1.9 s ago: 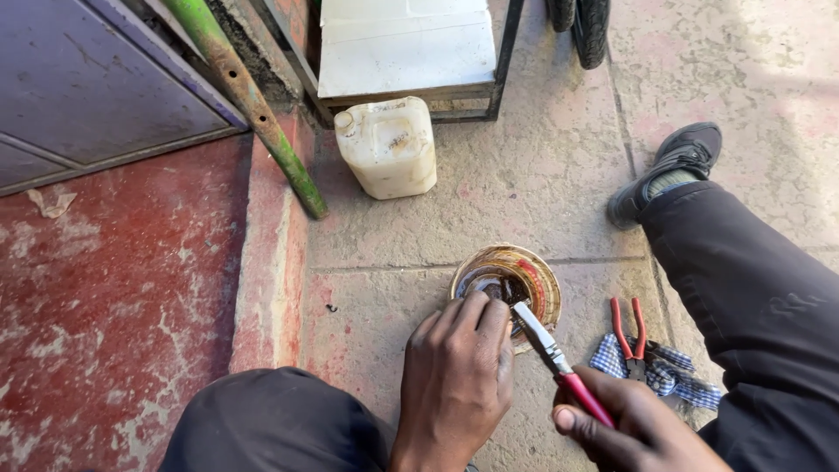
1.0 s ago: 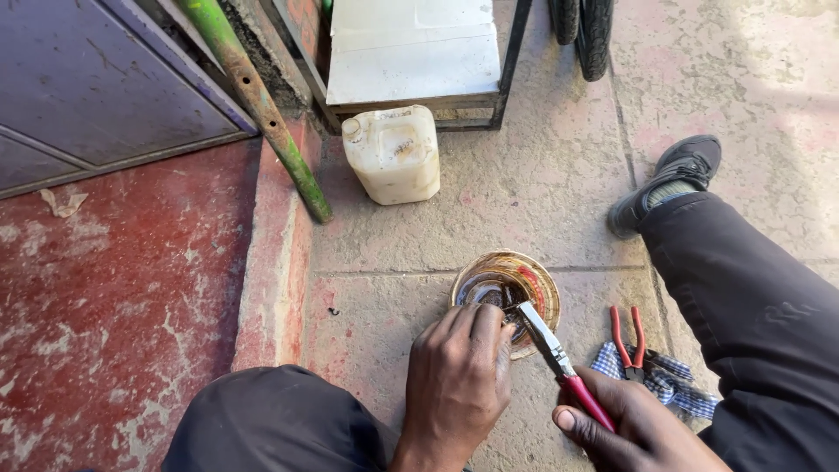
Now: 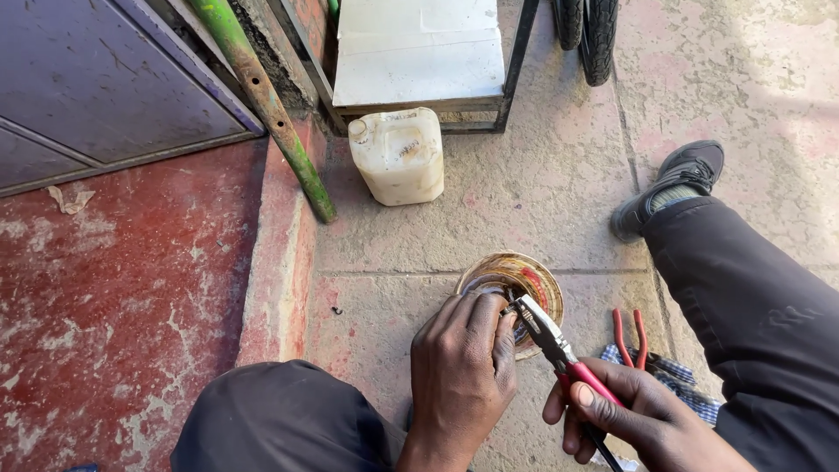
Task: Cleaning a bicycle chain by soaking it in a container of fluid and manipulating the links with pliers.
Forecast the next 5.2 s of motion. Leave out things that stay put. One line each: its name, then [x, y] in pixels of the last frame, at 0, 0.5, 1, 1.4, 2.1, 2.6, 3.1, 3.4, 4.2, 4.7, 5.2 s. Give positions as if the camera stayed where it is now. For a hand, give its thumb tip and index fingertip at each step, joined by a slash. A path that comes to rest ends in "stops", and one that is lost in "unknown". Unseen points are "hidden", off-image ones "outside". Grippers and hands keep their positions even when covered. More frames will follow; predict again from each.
silver-jawed pliers with crimson handles: [566, 366] [563, 366] [567, 365] [577, 359] [565, 371] [558, 373] [554, 368] [559, 370] [619, 314] [601, 300] [598, 292]
greasy bicycle chain: [511, 305] [510, 307] [511, 307] [513, 306] [510, 310] [516, 313] [519, 308] [518, 312] [515, 307] [548, 335] [556, 342]
left hand: [506, 317]/[505, 317] [503, 326]/[501, 328] [496, 334]/[501, 322] [498, 324]/[496, 331] [503, 326]/[507, 327] [506, 325]/[513, 310] [501, 331]/[508, 324] [499, 326]/[510, 319] [496, 324]/[503, 305] [523, 354]/[539, 341] [533, 359]/[550, 347]
right hand: [580, 390]/[552, 417] [571, 388]/[568, 431] [568, 405]/[567, 425] [575, 395]/[574, 409] [567, 407]/[574, 432] [578, 395]/[542, 414] [546, 408]/[563, 410] [550, 409]/[569, 423] [610, 359]/[596, 347] [565, 347]/[565, 327] [576, 344]/[566, 326]

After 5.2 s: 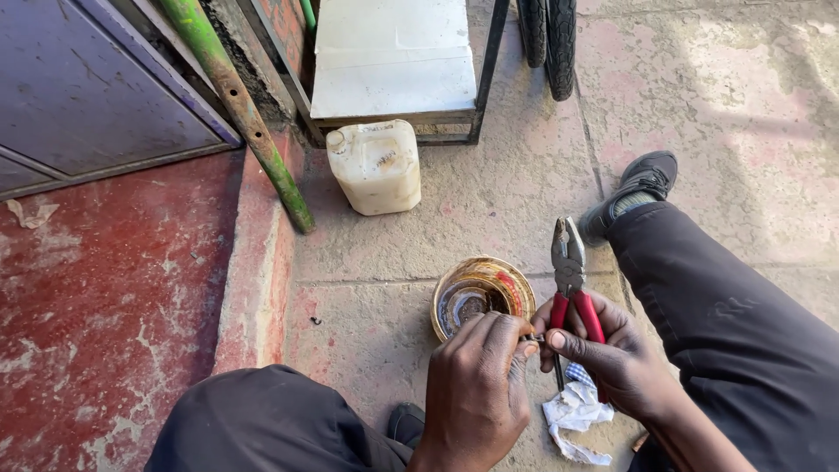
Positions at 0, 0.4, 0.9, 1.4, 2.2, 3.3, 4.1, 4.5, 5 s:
silver-jawed pliers with crimson handles: [570, 290] [570, 296] [555, 289] [574, 296] [568, 308] hidden [552, 341] stops
greasy bicycle chain: [534, 338] [531, 340] [534, 339] [547, 352] [546, 358] [512, 333] [529, 287] [537, 288] [535, 295]
left hand: [512, 355]/[527, 341] [507, 355]/[518, 345] [530, 348]/[532, 337] [508, 372]/[535, 350] [516, 373]/[537, 357] [502, 342]/[510, 335] [497, 312]/[514, 288] [505, 312]/[526, 284] [524, 310]/[526, 294]
right hand: [552, 340]/[542, 324] [546, 347]/[542, 318] [549, 343]/[549, 323] [561, 356]/[560, 333] [559, 363]/[563, 345] [576, 339]/[579, 341] [541, 296]/[550, 292] [548, 297]/[558, 297] [546, 305]/[557, 307]

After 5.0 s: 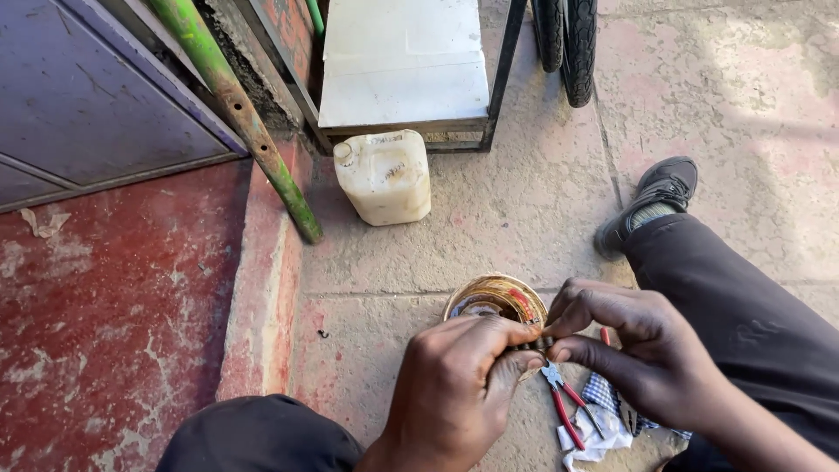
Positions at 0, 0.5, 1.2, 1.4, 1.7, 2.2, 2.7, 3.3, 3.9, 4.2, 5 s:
greasy bicycle chain: [537, 344] [529, 344] [542, 340] [543, 340] [535, 346] [546, 355] [536, 348] [546, 355] [546, 359] [542, 353] [545, 348]
left hand: [526, 361]/[527, 345] [520, 373]/[526, 312] [516, 353]/[521, 343] [521, 351]/[523, 340] [533, 362]/[530, 339] [535, 369]/[545, 350] [525, 364]/[528, 342] [528, 369]/[536, 348] [536, 372]/[536, 358] [523, 368]/[533, 351] [521, 359]/[524, 348]
right hand: [550, 355]/[562, 356] [552, 353]/[555, 346] [561, 351]/[562, 351] [556, 351]/[558, 350] [550, 361]/[554, 360] [571, 370]/[581, 332] [551, 365]/[549, 365] [557, 370]/[563, 366] [570, 375]/[564, 369] [553, 366]/[555, 369] [565, 358]/[565, 360]

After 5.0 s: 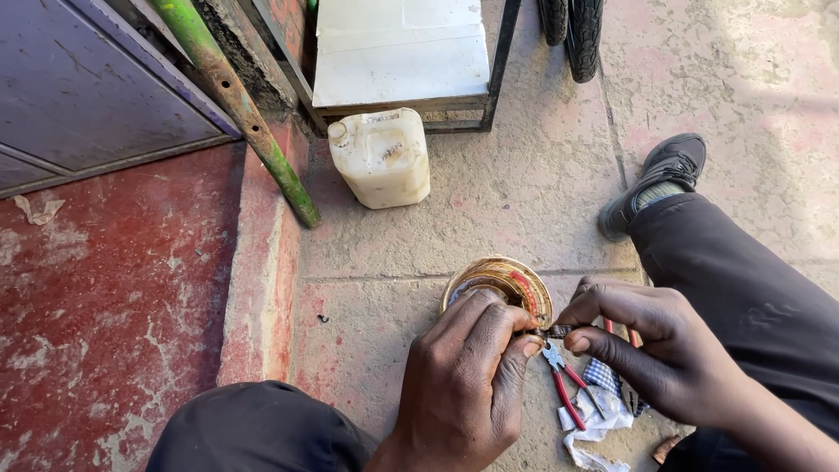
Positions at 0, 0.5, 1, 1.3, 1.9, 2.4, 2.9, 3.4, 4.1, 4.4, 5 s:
silver-jawed pliers with crimson handles: [560, 368] [560, 368] [562, 384] [567, 371] outside [568, 371] [595, 405] [596, 405] [663, 466] [632, 423] [653, 429]
greasy bicycle chain: [551, 332] [544, 312] [540, 317] [526, 308] [471, 311] [486, 309] [503, 311] [506, 301] [530, 311] [527, 312] [536, 301]
left hand: [526, 344]/[529, 333] [531, 322]/[536, 313] [521, 327]/[527, 318] [513, 317]/[514, 306] [479, 312]/[477, 303] [496, 317]/[500, 304] [503, 317]/[506, 309] [500, 322]/[505, 309] [528, 327]/[521, 302] [526, 321]/[514, 326] [524, 317]/[531, 294]
right hand: [572, 341]/[571, 344] [561, 364]/[578, 351] [575, 373]/[582, 374] [557, 332]/[583, 347] [569, 388]/[539, 350] [553, 386]/[561, 405] [591, 374]/[584, 420] [586, 380]/[577, 421] [622, 371]/[630, 434] [604, 370]/[605, 426] [628, 362]/[627, 434]

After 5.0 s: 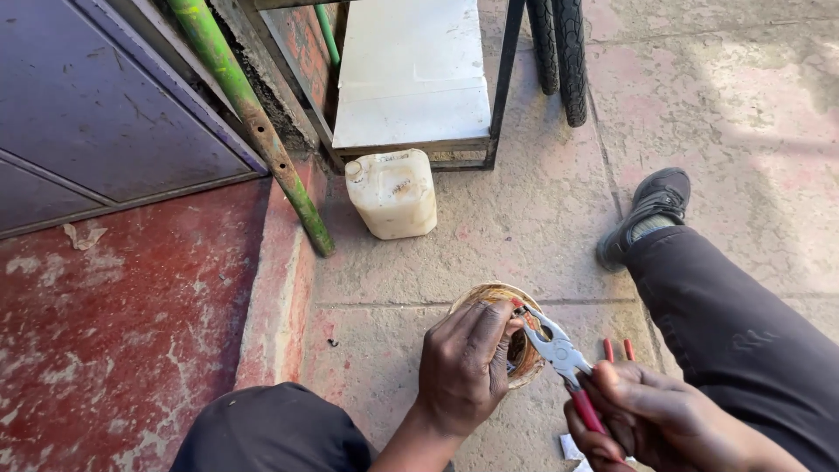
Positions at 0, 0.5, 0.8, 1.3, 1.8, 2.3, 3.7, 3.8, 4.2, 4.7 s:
silver-jawed pliers with crimson handles: [574, 371] [573, 366] [576, 369] [578, 367] [586, 356] [545, 406] [554, 417] stops
greasy bicycle chain: [519, 312] [515, 315] [522, 310] [520, 304] [515, 302] [510, 317] [531, 330] [534, 330] [537, 343] [533, 335]
left hand: [510, 326]/[514, 306] [500, 324]/[506, 302] [509, 325]/[515, 303] [494, 340]/[507, 308] [493, 319]/[504, 298] [501, 327]/[505, 321] [523, 340]/[519, 331] [522, 341]/[521, 332] [518, 351]/[521, 344] [517, 370]/[529, 362]
right hand: [603, 368]/[606, 434] [575, 392]/[577, 418] [598, 375]/[593, 409] [568, 394]/[595, 407] [582, 372]/[584, 403] [548, 427]/[569, 421] [532, 345]/[528, 342] [537, 346]/[530, 344] [547, 345]/[548, 361] [550, 367]/[575, 379]

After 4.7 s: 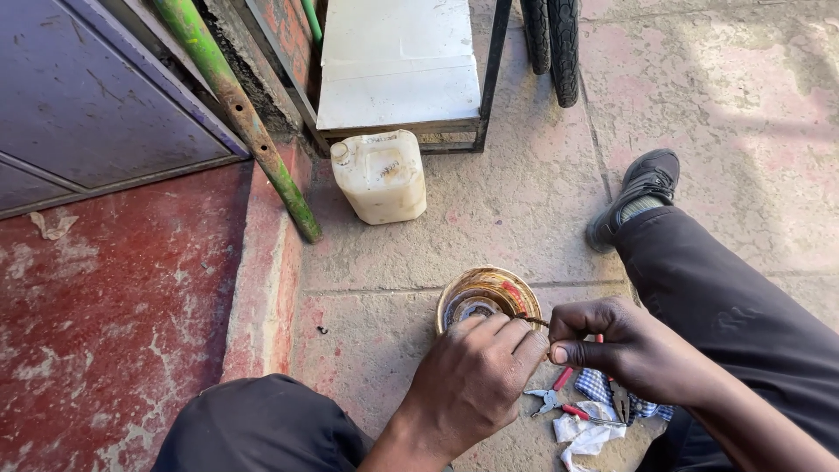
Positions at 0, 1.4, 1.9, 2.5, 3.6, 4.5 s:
dark-jawed pliers with orange-red handles: [615, 380] [605, 358] [607, 333] [717, 177] [528, 361] [556, 302]
greasy bicycle chain: [535, 323] [483, 299] [479, 293] [477, 306] [471, 305] [528, 336]
left hand: [520, 359]/[533, 352] [472, 306]/[476, 295] [468, 301]/[472, 294] [465, 310]/[470, 302] [468, 312]/[473, 296] [528, 354]/[531, 336]
right hand: [551, 355]/[577, 367] [587, 336]/[600, 342] [597, 292]/[608, 304] [744, 311]/[740, 299] [566, 408]/[524, 390] [535, 353]/[527, 336]

